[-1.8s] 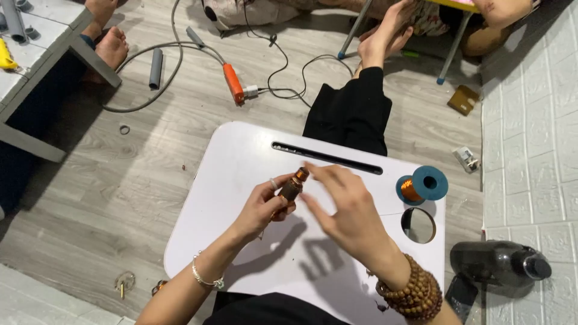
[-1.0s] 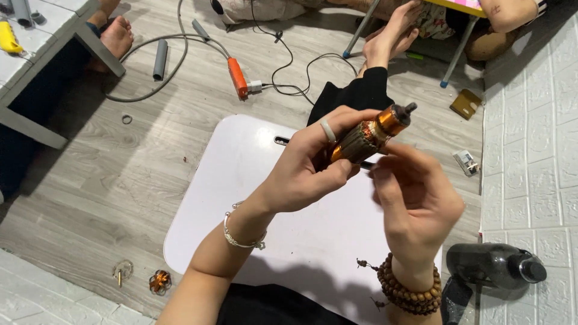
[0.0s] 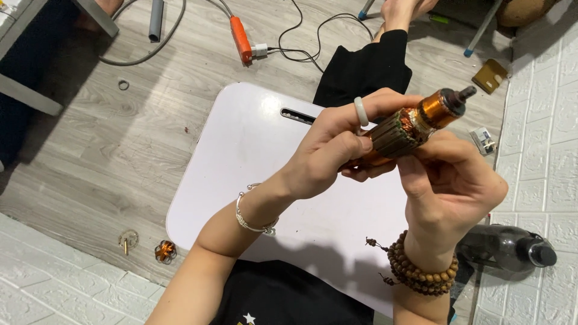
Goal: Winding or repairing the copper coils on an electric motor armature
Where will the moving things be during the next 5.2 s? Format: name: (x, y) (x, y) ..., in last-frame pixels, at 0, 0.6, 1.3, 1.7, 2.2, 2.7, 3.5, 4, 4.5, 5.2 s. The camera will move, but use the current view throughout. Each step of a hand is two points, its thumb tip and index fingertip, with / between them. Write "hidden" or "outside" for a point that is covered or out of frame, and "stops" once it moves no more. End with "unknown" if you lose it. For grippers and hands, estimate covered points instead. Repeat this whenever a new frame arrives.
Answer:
copper-wound motor armature: (405, 130) (427, 131) (428, 124) (421, 128) (410, 131) (412, 135) (417, 140) (415, 128) (424, 128) (417, 123)
left hand: (365, 147)/(418, 104) (386, 132)/(420, 71) (390, 132)/(426, 97) (392, 153)/(432, 107) (370, 163)/(421, 114) (377, 163)/(425, 115) (378, 160)/(433, 123) (387, 143)/(424, 110) (400, 149)/(430, 109) (395, 153)/(425, 107)
right hand: (406, 161)/(422, 151) (411, 159)/(434, 149) (409, 151)/(424, 142) (407, 158)/(425, 144) (392, 159)/(412, 151) (395, 162)/(412, 139) (399, 171)/(416, 152) (402, 166)/(413, 161) (411, 160)/(427, 165) (408, 155)/(417, 143)

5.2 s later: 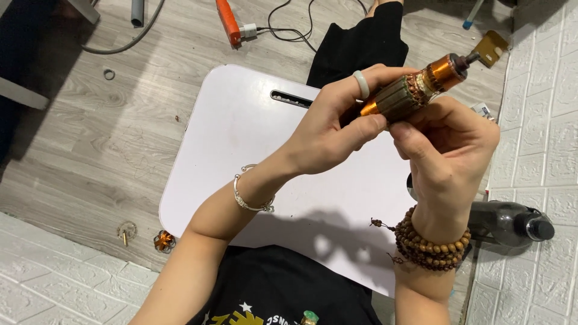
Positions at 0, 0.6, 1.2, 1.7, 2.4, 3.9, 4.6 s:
left hand: (386, 127)/(416, 75) (388, 115)/(418, 58) (380, 118)/(419, 67) (377, 122)/(416, 76) (375, 119)/(414, 75) (379, 120)/(424, 60) (377, 128)/(419, 75)
right hand: (400, 130)/(409, 116) (405, 123)/(422, 120) (397, 124)/(410, 117) (388, 124)/(393, 130) (388, 121)/(393, 125) (398, 120)/(405, 116) (390, 127)/(396, 115)

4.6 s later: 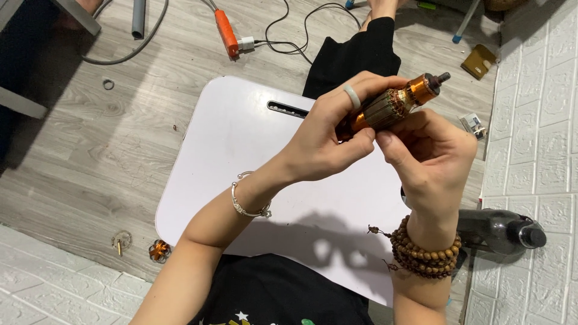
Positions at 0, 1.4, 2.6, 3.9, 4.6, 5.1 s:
copper-wound motor armature: (391, 107) (397, 110) (403, 105) (395, 114) (403, 105) (402, 103)
left hand: (368, 136)/(406, 86) (370, 131)/(408, 89) (378, 127)/(410, 75) (371, 144)/(411, 91) (379, 119)/(402, 74) (380, 124)/(403, 74)
right hand: (381, 135)/(386, 124) (381, 138)/(392, 131) (391, 131)/(400, 128) (384, 143)/(394, 126) (384, 131)/(391, 136) (385, 129)/(388, 134)

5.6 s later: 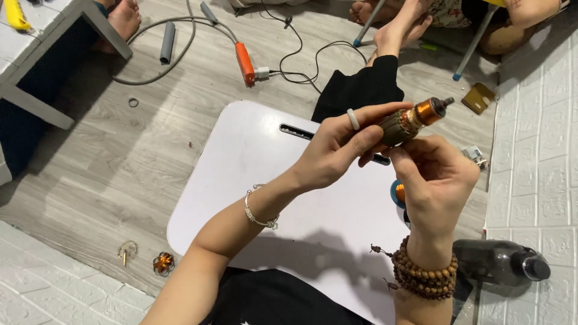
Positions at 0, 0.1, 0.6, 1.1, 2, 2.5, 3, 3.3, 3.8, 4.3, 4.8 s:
copper-wound motor armature: (403, 125) (400, 124) (405, 130) (393, 136) (402, 140) (401, 130) (390, 129) (388, 132) (392, 136) stops
left hand: (381, 134)/(405, 105) (378, 132)/(403, 105) (381, 142)/(400, 94) (369, 145)/(401, 118) (376, 154)/(406, 121) (372, 147)/(405, 113) (360, 145)/(401, 111) (358, 148)/(401, 115) (361, 150)/(402, 120) (365, 152)/(400, 117) (373, 156)/(403, 112)
right hand: (396, 152)/(398, 145) (395, 150)/(400, 144) (398, 157)/(398, 143) (385, 163)/(390, 144) (391, 164)/(394, 149) (388, 155)/(390, 147) (377, 155)/(379, 149) (377, 159)/(380, 157) (380, 164)/(385, 153) (379, 160)/(384, 160) (380, 157)/(382, 169)

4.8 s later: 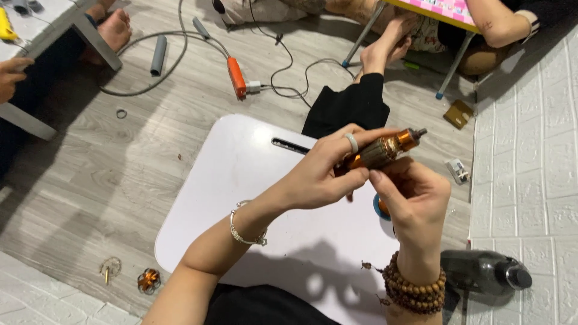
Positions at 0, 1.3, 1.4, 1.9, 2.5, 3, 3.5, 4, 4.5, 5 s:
left hand: (364, 170)/(392, 129) (368, 159)/(388, 127) (365, 155)/(389, 124) (365, 156)/(389, 134) (367, 171)/(390, 140) (353, 165)/(381, 139) (352, 172)/(380, 144) (354, 173)/(378, 134) (354, 168)/(389, 126) (350, 171)/(381, 137)
right hand: (371, 171)/(373, 182) (381, 170)/(381, 172) (378, 166)/(380, 169) (382, 166)/(386, 164) (381, 175)/(385, 165) (366, 171)/(370, 181) (363, 171)/(369, 180) (368, 175)/(368, 169) (371, 174)/(372, 171) (363, 174)/(364, 179)

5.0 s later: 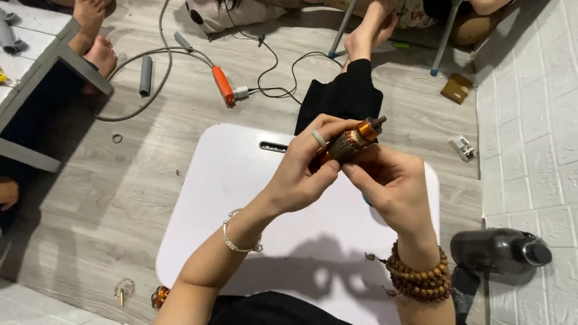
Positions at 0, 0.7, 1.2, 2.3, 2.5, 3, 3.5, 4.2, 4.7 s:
copper-wound motor armature: (350, 144) (350, 131) (353, 130) (358, 141) (367, 142) (348, 149) (328, 155) (330, 157) (318, 165)
left hand: (332, 164)/(357, 125) (331, 142)/(349, 109) (338, 146)/(353, 110) (341, 163)/(363, 128) (346, 164)/(363, 135) (332, 172)/(349, 137) (321, 176)/(334, 136) (319, 169)/(331, 135) (309, 173)/(320, 147)
right hand: (345, 165)/(347, 170) (345, 151)/(345, 159) (347, 152)/(351, 156) (363, 161)/(364, 164) (373, 156)/(378, 168) (355, 170)/(354, 172) (330, 176)/(333, 181) (326, 178)/(330, 184) (321, 184)/(319, 186)

